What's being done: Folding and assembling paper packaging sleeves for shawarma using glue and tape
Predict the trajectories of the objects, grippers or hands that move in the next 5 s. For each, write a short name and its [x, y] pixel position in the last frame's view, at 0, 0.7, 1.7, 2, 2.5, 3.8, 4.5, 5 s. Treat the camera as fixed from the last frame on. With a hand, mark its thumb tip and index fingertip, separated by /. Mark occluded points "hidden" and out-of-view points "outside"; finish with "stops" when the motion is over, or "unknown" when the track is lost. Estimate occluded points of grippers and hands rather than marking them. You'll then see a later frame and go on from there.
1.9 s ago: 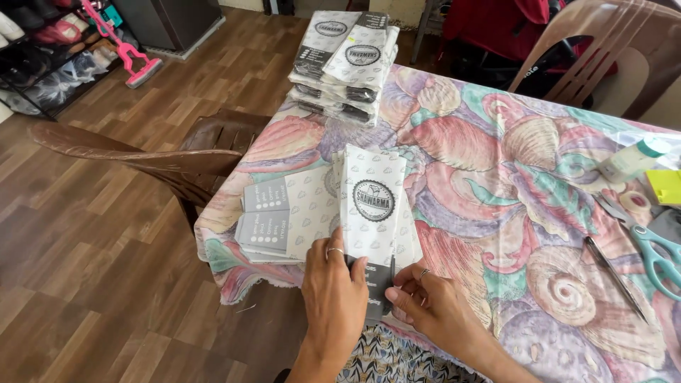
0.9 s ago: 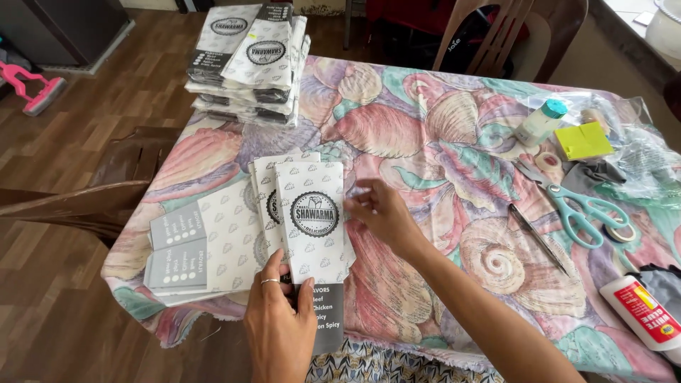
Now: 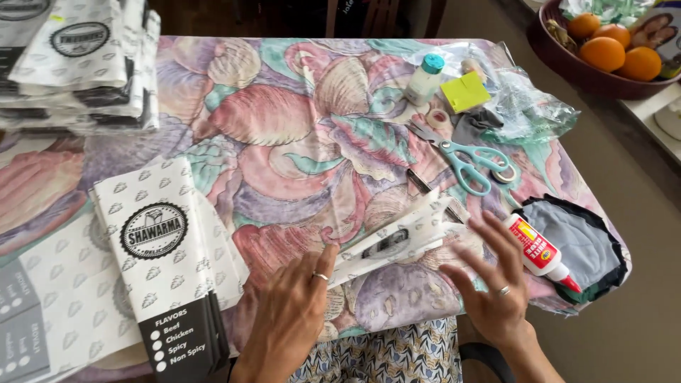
single folded shawarma paper sleeve: [367, 253] [378, 273] [357, 258] [358, 262] [366, 261] [379, 261] [376, 264] [379, 267]
left hand: [318, 300]/[331, 242] [335, 303]/[345, 282] [323, 246]/[331, 234] [366, 313]/[363, 302] [355, 304]/[351, 290] [336, 305]/[336, 279] [317, 310]/[257, 278] [361, 331]/[353, 308]
right hand: [440, 270]/[455, 247] [425, 285]/[417, 273] [393, 290]/[393, 281] [400, 291]/[392, 283] [405, 282]/[407, 283] [424, 299]/[449, 269] [448, 275]/[460, 269] [439, 272]/[447, 275]

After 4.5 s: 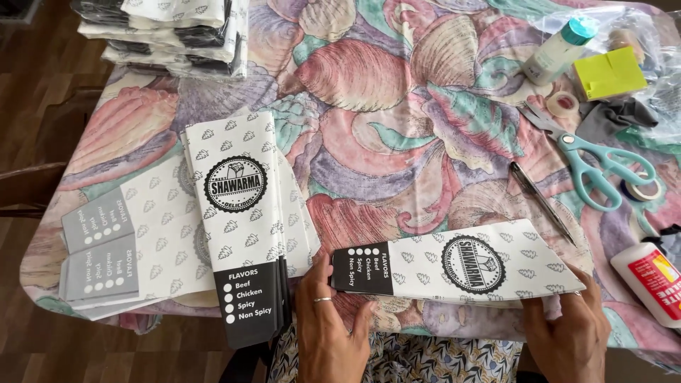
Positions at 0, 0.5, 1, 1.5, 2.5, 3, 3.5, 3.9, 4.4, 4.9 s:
single folded shawarma paper sleeve: [449, 266] [448, 267] [445, 261] [446, 259] [427, 257] [434, 258] [430, 255] [433, 256] [435, 253] [442, 251]
white tape roll with dark core: [642, 187] [642, 187] [642, 187] [642, 187] [642, 187] [663, 187] hidden hidden hidden [447, 293]
left hand: [376, 300]/[322, 254] [421, 335]/[419, 311] [443, 322]/[440, 304] [389, 299]/[396, 292] [387, 279]/[378, 271] [391, 278]/[377, 248] [382, 286]/[372, 268] [382, 287]/[371, 261] [383, 286]/[371, 275] [390, 286]/[375, 277]
right hand: [529, 296]/[546, 291] [522, 290]/[530, 295] [485, 292]/[490, 256] [456, 306]/[460, 284] [509, 287]/[512, 284] [625, 193]/[640, 182] [424, 326]/[429, 294] [439, 326]/[437, 297] [439, 322]/[440, 293] [427, 310]/[453, 272]

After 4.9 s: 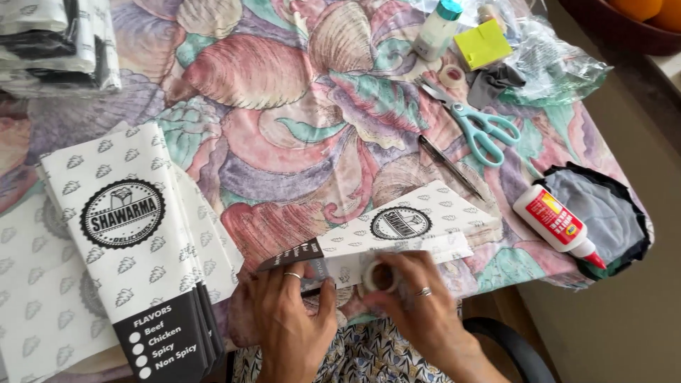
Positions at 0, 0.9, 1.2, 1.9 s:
white tape roll with dark core: [381, 277] [357, 305] [351, 313] [281, 307]
left hand: [329, 283]/[312, 279] [291, 321]/[287, 303] [369, 328]/[361, 326] [299, 336]/[295, 317]
right hand: [368, 298]/[385, 254] [395, 298]/[387, 279] [393, 296]/[385, 271] [395, 284]/[384, 259]

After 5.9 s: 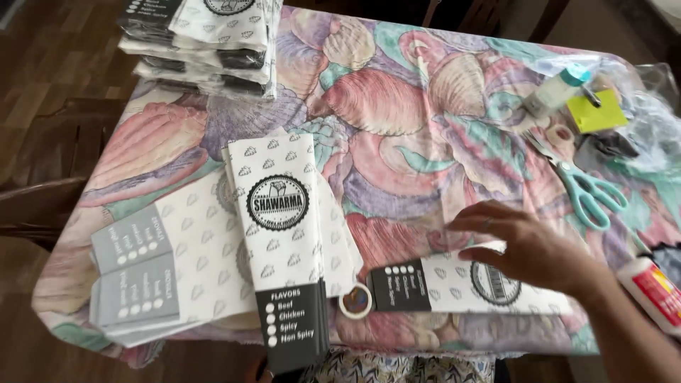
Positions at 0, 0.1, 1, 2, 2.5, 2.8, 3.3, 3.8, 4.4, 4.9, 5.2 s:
single folded shawarma paper sleeve: [463, 285] [460, 285] [440, 226] [301, 271] hidden hidden hidden hidden hidden hidden hidden
stack of folded shawarma sleeves: [283, 243] [283, 243] [284, 259] [263, 259] [395, 264] [491, 268] [525, 262] [577, 177] [522, 206] [505, 248] [492, 249]
right hand: [460, 252]/[443, 233] [461, 270]/[441, 248] [466, 244]/[502, 248] [334, 233]/[305, 245] [408, 262]/[394, 223] [493, 258]/[491, 238] [511, 291]/[525, 213] [524, 224]/[532, 195] [501, 241]/[490, 221] [534, 318]/[537, 241] [503, 322]/[529, 259]

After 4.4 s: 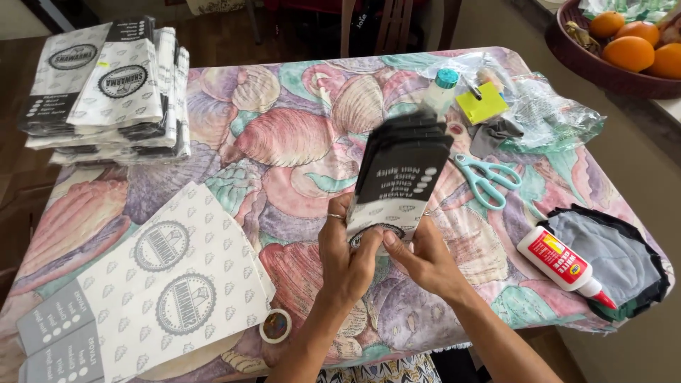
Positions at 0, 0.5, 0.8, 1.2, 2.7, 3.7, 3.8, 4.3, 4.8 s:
stack of folded shawarma sleeves: [392, 202] [380, 243] [375, 245] [385, 253] [405, 279] [404, 235] [387, 228] [383, 229] [383, 222]
left hand: [379, 231]/[369, 207] [366, 246]/[367, 224] [369, 262]/[367, 236] [365, 259]/[360, 227] [355, 330]/[354, 281] [393, 315]/[372, 254] [394, 304]/[382, 252] [395, 312]/[388, 260] [394, 304]/[374, 256]
right hand: [378, 237]/[370, 221] [387, 300]/[395, 232] [384, 309]/[401, 248] [428, 268]/[420, 238] [437, 295]/[433, 224] [520, 122]/[467, 140] [503, 157]/[471, 146] [390, 261]/[405, 211] [400, 252]/[411, 208]

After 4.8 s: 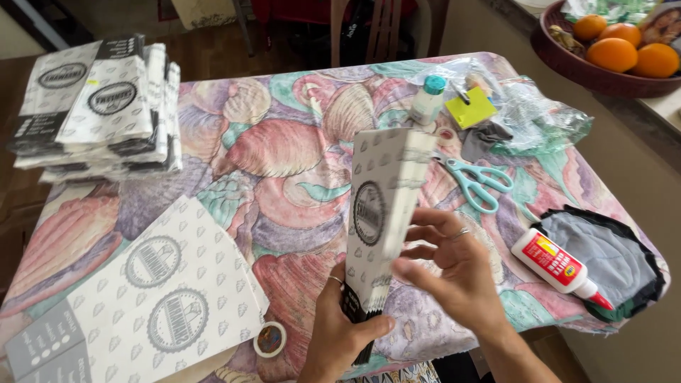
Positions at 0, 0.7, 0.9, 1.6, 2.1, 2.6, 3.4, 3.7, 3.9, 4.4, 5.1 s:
stack of folded shawarma sleeves: [378, 234] [390, 256] [385, 249] [371, 248] [354, 198] [328, 181] [296, 194] stops
stack of flat unfolded shawarma sheets: [140, 303] [140, 303] [140, 303] [140, 303] [140, 303] [140, 303] [153, 310] [152, 308] [162, 301] [165, 302] [187, 346]
left hand: [392, 318]/[371, 268] [336, 275]/[332, 281] [330, 255]/[331, 237] [334, 298]/[330, 216] [300, 229]/[320, 159] [299, 218]/[290, 141] outside [26, 380]/[35, 376] [57, 378]/outside [61, 380]/outside outside
right hand: [396, 265]/[405, 220] [440, 222]/[440, 205] [440, 227]/[447, 213] [445, 228]/[449, 216] [424, 203]/[429, 188] [396, 181]/[398, 173] [247, 362]/[250, 246] [232, 340]/[255, 239] [227, 280]/[239, 259] [210, 271]/[225, 263] [226, 309]/[223, 277]

